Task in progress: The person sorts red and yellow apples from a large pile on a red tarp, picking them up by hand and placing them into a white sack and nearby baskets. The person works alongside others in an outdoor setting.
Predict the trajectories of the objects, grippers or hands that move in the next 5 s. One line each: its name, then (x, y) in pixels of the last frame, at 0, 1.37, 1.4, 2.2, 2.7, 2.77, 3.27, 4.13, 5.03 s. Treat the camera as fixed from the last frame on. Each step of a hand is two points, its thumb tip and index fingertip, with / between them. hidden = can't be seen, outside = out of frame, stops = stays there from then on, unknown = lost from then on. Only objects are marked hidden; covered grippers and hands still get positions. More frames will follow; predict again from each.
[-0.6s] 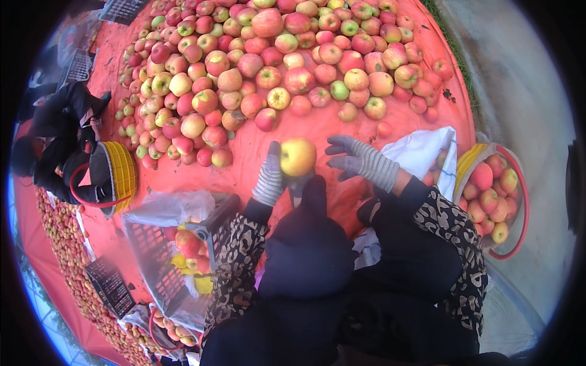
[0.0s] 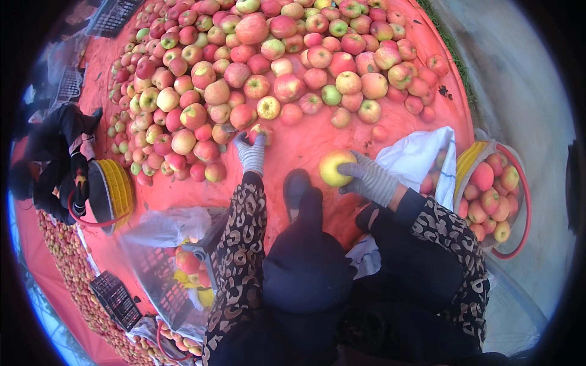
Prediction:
yellow apple: (337, 168) (192, 288) (195, 287) (207, 294) stops
small red apple: (260, 135) (178, 281) (181, 281) (189, 278) stops
red and yellow apple: (207, 151) (207, 151) (207, 151) (207, 151) (207, 151) (207, 151) (218, 152) (324, 163) (345, 164)
orange-red apple: (243, 116) (243, 116) (243, 116) (243, 116) (243, 116) (243, 116) (243, 116) (243, 116) (271, 130)
left hand: (262, 133)/(245, 131) (173, 285)/(182, 271) (175, 285)/(184, 272) (187, 193)/(171, 185) (223, 136)/(196, 150) (220, 137)/(194, 152) (229, 150)/(205, 152) (312, 156)/(313, 148) (256, 127)/(271, 121)
right hand: (341, 166)/(333, 156) (279, 266)/(259, 233) (281, 266)/(261, 234) (305, 216)/(291, 185) (346, 189)/(341, 168) (347, 191)/(341, 170) (343, 194)/(338, 174) (334, 158)/(326, 143) (351, 157)/(345, 150)

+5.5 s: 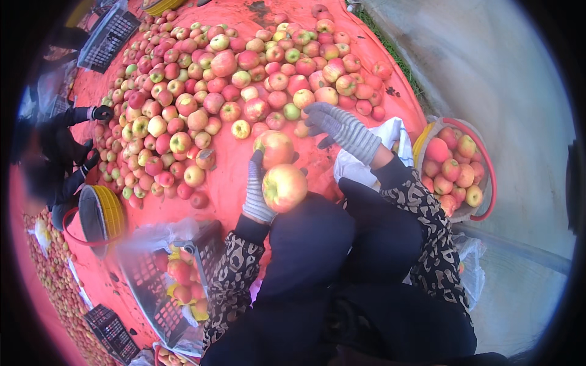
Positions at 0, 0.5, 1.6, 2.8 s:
orange-red apple: (273, 149) (338, 122) (472, 196) hidden
left hand: (252, 150)/(286, 148) (255, 150)/(286, 156) (171, 286)/(168, 285) (254, 119)/(245, 109)
right hand: (310, 122)/(299, 120) (356, 119)/(332, 115) (469, 155)/(479, 157) (328, 148)/(325, 140)

